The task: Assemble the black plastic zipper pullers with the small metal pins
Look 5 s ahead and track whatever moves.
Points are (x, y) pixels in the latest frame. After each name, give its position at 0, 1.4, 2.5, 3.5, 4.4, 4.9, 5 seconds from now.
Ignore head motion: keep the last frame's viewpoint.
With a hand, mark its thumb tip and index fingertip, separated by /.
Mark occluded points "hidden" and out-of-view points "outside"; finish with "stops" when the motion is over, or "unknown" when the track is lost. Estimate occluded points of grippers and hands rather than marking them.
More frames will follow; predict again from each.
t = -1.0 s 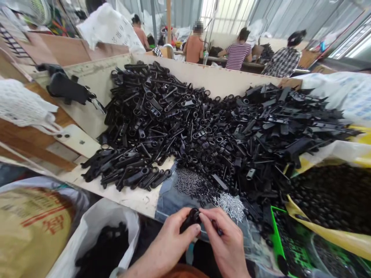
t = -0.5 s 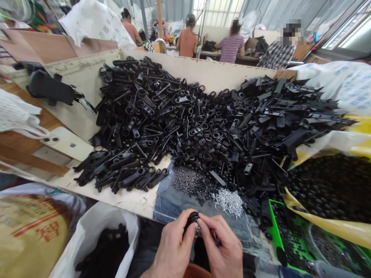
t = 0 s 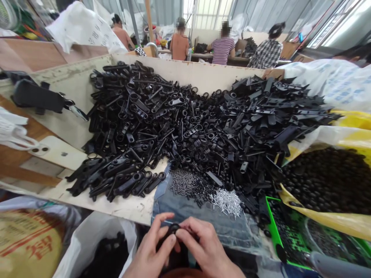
black plastic zipper puller with ring end: (173, 234) (166, 201) (177, 227) (184, 223) (179, 214) stops
thin metal pin tool: hidden hidden hidden hidden (186, 240) (184, 214) (184, 214)
left hand: (175, 233)/(175, 219) (176, 197)/(175, 205) (193, 218)/(189, 225) (189, 241)/(192, 220) (184, 209)/(186, 217) (184, 209)/(186, 213) (184, 209)/(187, 213)
right hand: (176, 227)/(180, 242) (191, 198)/(187, 204) (194, 224)/(192, 226) (191, 220)/(191, 230) (196, 232)/(183, 208) (199, 219)/(184, 212) (199, 217)/(184, 210)

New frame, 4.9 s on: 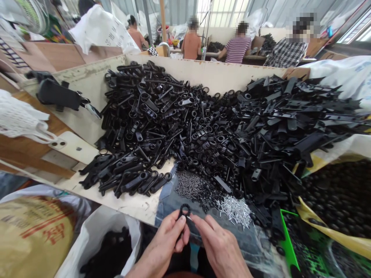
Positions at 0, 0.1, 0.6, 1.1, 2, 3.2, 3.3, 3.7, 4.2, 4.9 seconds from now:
black plastic zipper puller with ring end: (184, 217) (184, 217) (184, 219) (183, 220) (180, 221) (184, 211) (184, 211) (175, 209) (181, 218) (186, 212)
left hand: (189, 214)/(191, 217) (190, 213)/(192, 217) (189, 213)/(190, 219) (187, 215)/(189, 217) (190, 219)/(187, 214) (186, 209)/(187, 199) (186, 208)/(188, 200) (180, 208)/(181, 201) (181, 226)/(181, 209) (184, 220)/(189, 210)
right hand: (204, 225)/(189, 216) (204, 224)/(189, 214) (204, 229)/(189, 216) (206, 236)/(187, 218) (202, 238)/(195, 237) (191, 224)/(187, 213) (189, 224)/(186, 213) (188, 223)/(188, 208) (179, 219)/(180, 224) (179, 219)/(177, 215)

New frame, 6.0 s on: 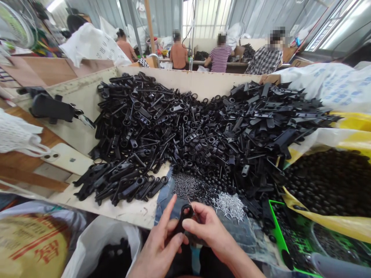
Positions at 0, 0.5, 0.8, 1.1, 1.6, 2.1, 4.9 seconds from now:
black plastic zipper puller with ring end: (184, 219) (190, 229) (189, 228) (188, 228) (120, 172) hidden hidden
thin metal pin tool: hidden (197, 216) (196, 214) (198, 219) (200, 193) (179, 162) hidden
left hand: (181, 232)/(176, 198) (192, 241)/(195, 215) (188, 241)/(194, 212) (185, 238)/(190, 214) (127, 180)/(124, 166) (119, 180)/(123, 169) unknown
right hand: (181, 221)/(184, 219) (185, 232)/(189, 237) (184, 231)/(188, 234) (183, 229)/(184, 233) (192, 197)/(186, 197) (185, 169)/(178, 164) unknown

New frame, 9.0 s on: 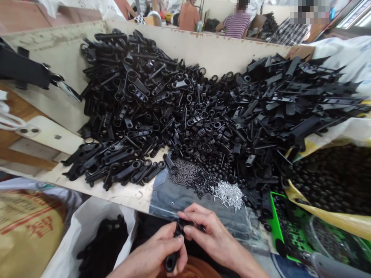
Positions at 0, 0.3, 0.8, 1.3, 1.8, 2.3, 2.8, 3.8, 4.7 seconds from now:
black plastic zipper puller with ring end: (174, 247) (173, 202) (179, 194) (175, 194) (185, 194) (175, 199) (169, 180) (178, 193) (187, 203)
thin metal pin tool: (194, 215) (217, 199) (219, 194) (191, 185) (188, 184) (187, 189) (206, 182) (204, 191) (201, 197)
left hand: (188, 233)/(189, 233) (182, 203)/(182, 206) (174, 194)/(182, 190) (173, 192)/(177, 193) (179, 192)/(180, 197) (173, 197)/(175, 197) (178, 180)/(178, 188) (192, 193)/(184, 203) (190, 217)/(182, 198)
right hand: (186, 228)/(175, 218) (203, 204)/(198, 198) (213, 194)/(205, 194) (194, 188)/(191, 193) (194, 188)/(190, 194) (188, 193)/(188, 195) (193, 186)/(191, 193) (193, 197)/(190, 199) (193, 204)/(192, 205)

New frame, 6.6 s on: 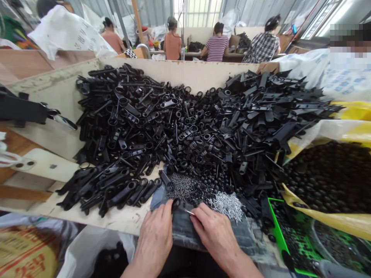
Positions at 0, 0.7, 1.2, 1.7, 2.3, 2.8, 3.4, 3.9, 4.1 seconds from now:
black plastic zipper puller with ring end: (174, 206) (165, 207) (170, 210) (167, 214) (159, 218) (163, 218) (168, 222) (176, 226) (178, 226)
thin metal pin tool: (190, 212) (191, 214) (209, 207) (208, 207) (196, 214) (195, 212) (193, 217) (200, 218) (203, 219)
left hand: (166, 215)/(173, 201) (156, 211)/(163, 196) (170, 210)/(174, 212) (183, 212)/(183, 217) (174, 216)/(173, 220) (180, 214)/(178, 223) (183, 220)/(182, 227) (190, 222)/(183, 232) (191, 226)/(188, 229)
right hand: (193, 211)/(193, 219) (193, 216)/(189, 217) (197, 215)/(194, 216) (194, 214)/(192, 216) (196, 218)/(192, 218) (187, 219)/(186, 225) (188, 223)/(185, 230) (194, 228)/(191, 227) (197, 228)/(195, 228)

